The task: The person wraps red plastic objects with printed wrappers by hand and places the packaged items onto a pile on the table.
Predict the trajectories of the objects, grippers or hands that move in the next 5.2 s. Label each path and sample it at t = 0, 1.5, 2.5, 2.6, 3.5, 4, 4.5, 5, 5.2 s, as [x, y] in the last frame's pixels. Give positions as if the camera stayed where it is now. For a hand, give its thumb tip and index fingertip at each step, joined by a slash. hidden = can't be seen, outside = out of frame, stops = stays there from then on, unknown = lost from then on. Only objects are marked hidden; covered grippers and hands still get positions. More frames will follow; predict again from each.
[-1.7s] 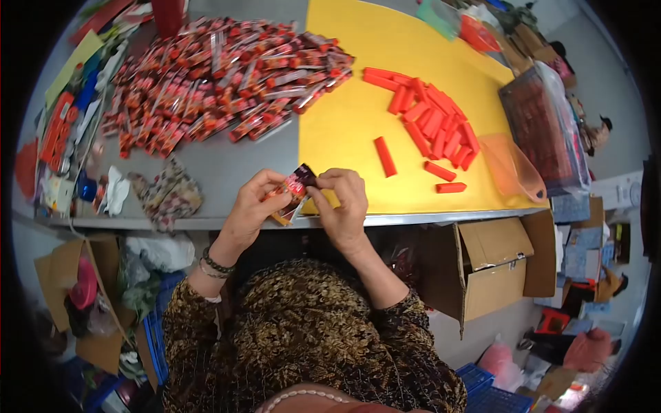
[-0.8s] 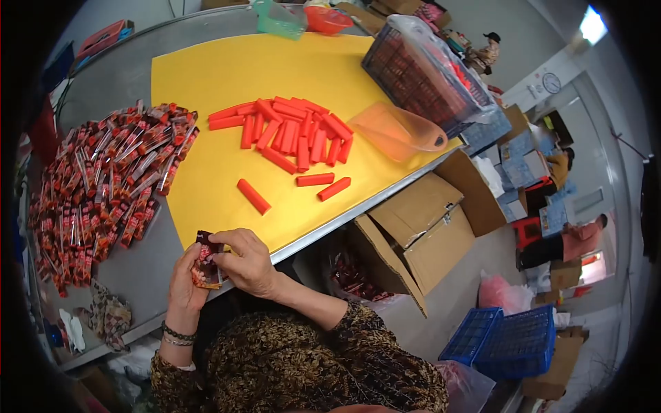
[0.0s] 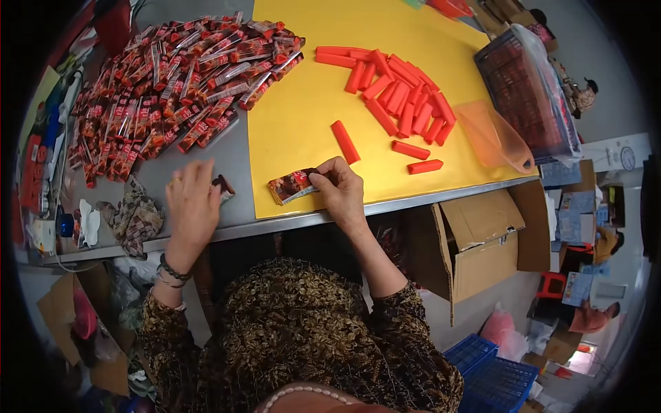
stack of printed wrappers: [221, 190] [200, 202] stops
stack of printed wrappers: [294, 185] [281, 198] stops
red plastic stick: [345, 141] [328, 141] [293, 171] [291, 171] [290, 178] [287, 175] [279, 126] [280, 45] [280, 45]
printed wrapper sleeve: hidden [262, 153] [282, 177] [281, 176] [290, 177] [287, 173] [278, 126] [280, 45] [280, 45]
left hand: [220, 186]/[215, 165] [266, 164]/[266, 167] [285, 181]/[289, 164] [283, 182]/[287, 164] [288, 187]/[296, 174] [290, 181]/[296, 171] [261, 180]/[255, 165] [279, 195]/[275, 192] [277, 192]/[278, 184]
right hand: [312, 176]/[318, 176] [342, 150]/[352, 131] [309, 180]/[322, 143] [309, 181]/[322, 144] [307, 183]/[311, 164] [305, 176]/[306, 162] [302, 111]/[306, 107] [328, 82]/[332, 75] [358, 86]/[365, 73]

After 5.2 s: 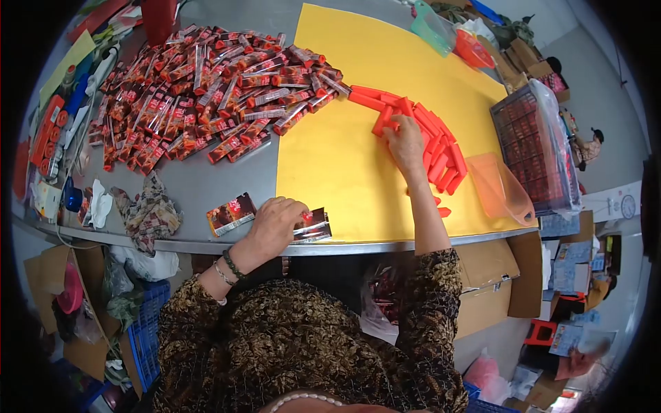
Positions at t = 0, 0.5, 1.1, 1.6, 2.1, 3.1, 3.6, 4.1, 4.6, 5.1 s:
red plastic stick: [382, 121] [367, 137] [343, 169] [329, 183] [333, 184] [316, 207] [316, 208] [311, 201] [260, 60] hidden
printed wrapper sleeve: [309, 218] [308, 205] [292, 185] [289, 186] [290, 190] [312, 207] [313, 207] [308, 200] [260, 60] hidden
left hand: [300, 218]/[301, 212] [302, 209]/[298, 207] [291, 194]/[286, 195] [286, 194]/[279, 191] [288, 197]/[282, 194] [307, 212]/[312, 199] [307, 213]/[313, 203] [300, 206]/[305, 196] [273, 67]/[260, 47] [305, 222]/[302, 209]
right hand: [385, 130]/[393, 119] [369, 152]/[375, 139] [354, 173]/[361, 160] [353, 192]/[359, 176] [360, 195]/[361, 180] [328, 214]/[337, 197] [328, 213]/[335, 197] [342, 201]/[347, 185] [335, 204]/[334, 198] [358, 113]/[366, 101]

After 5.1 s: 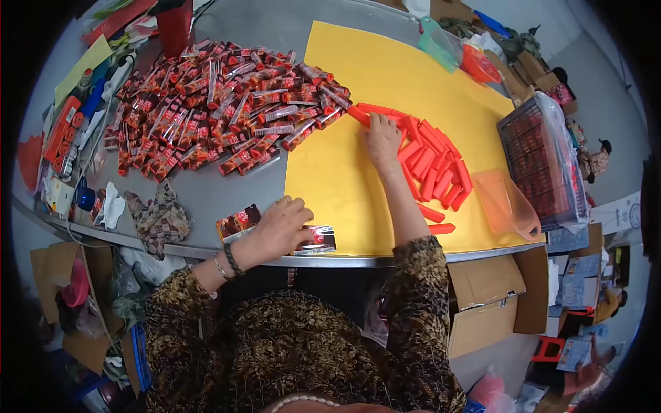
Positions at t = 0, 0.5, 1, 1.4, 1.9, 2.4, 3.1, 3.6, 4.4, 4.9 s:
red plastic stick: [360, 117] [363, 157] [356, 183] [345, 194] [345, 197] [341, 207] [337, 215] [321, 217] [313, 218] [305, 213]
printed wrapper sleeve: hidden [312, 235] [307, 213] [301, 204] [300, 203] [302, 207] [302, 217] [312, 221] [314, 218] [304, 213]
left hand: [310, 235]/[308, 221] [307, 233]/[304, 229] [301, 214]/[302, 213] [297, 210]/[294, 212] [296, 211]/[291, 209] [299, 215]/[295, 210] [309, 225]/[313, 212] [319, 225]/[325, 209] [315, 223]/[322, 211] [303, 217]/[311, 206]
right hand: [365, 130]/[372, 118] [369, 163]/[374, 153] [356, 184]/[361, 169] [347, 202]/[350, 184] [359, 204]/[366, 191] [351, 217]/[360, 205] [350, 222]/[356, 207] [334, 223]/[343, 205] [329, 221]/[334, 208] [346, 216]/[346, 211]

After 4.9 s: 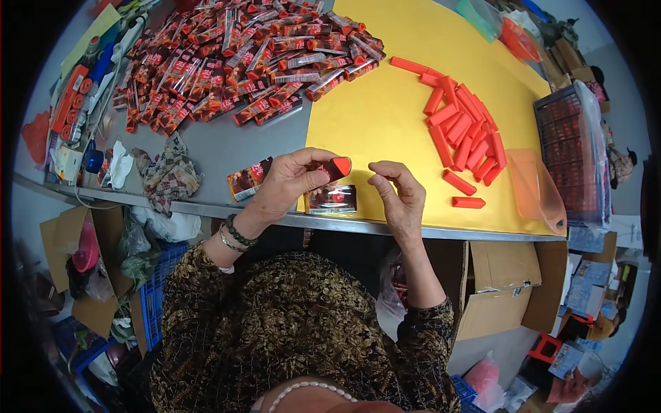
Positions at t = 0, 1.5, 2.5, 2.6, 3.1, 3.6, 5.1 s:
red plastic stick: [328, 170] [328, 102] stops
red plastic stick: [441, 146] [443, 139] [402, 162] [397, 167] [389, 174] [399, 176] [367, 178]
printed wrapper sleeve: [326, 170] [328, 102] stops
printed wrapper sleeve: hidden [334, 194] [338, 178] [341, 181] [338, 173] [339, 171] [351, 180]
left hand: [326, 174]/[335, 162] [329, 197]/[323, 186] [330, 179]/[331, 173] [333, 182]/[331, 180] [332, 181]/[324, 181] [330, 179]/[324, 171] [348, 191]/[352, 173]
right hand: [374, 177]/[375, 171] [438, 146]/[450, 137] [397, 172]/[397, 156] [391, 176]/[390, 161] [377, 187]/[387, 169] [394, 181]/[417, 165] [383, 186]/[394, 169]

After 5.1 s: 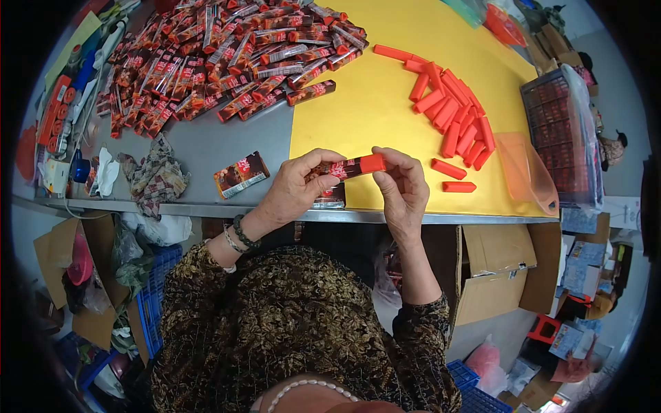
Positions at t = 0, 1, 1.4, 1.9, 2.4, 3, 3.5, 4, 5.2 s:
red plastic stick: [355, 166] [335, 172] [325, 161] [328, 173] [334, 179] [314, 70] hidden hidden hidden
printed wrapper sleeve: [339, 169] [333, 172] [325, 161] [324, 173] [331, 179] [314, 70] hidden hidden hidden
left hand: [337, 181]/[340, 162] [330, 179]/[340, 162] [319, 168]/[324, 146] [324, 175]/[333, 161] [327, 179]/[340, 166] [325, 76]/[326, 60] [258, 144]/[259, 138] [127, 159]/[117, 156] unknown
right hand: [372, 174]/[383, 156] [364, 178]/[373, 161] [368, 180]/[369, 173] [367, 182]/[367, 178] [365, 182]/[366, 178] [359, 183]/[363, 180] [359, 182]/[362, 180] [359, 180]/[361, 179] [367, 174]/[368, 173]

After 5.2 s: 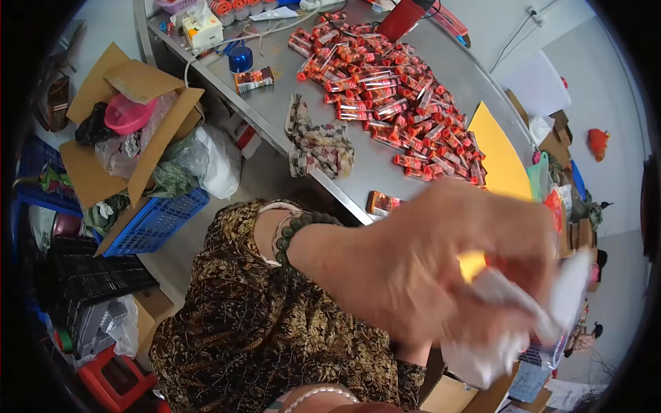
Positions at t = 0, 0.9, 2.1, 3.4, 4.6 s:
crumpled white tissue: [511, 320] hidden [512, 378] [423, 184] [289, 100]
left hand: [517, 335]/[528, 305] outside/[530, 410] [530, 397]/[548, 390] [422, 196]/[430, 176] [329, 144]/[330, 142]

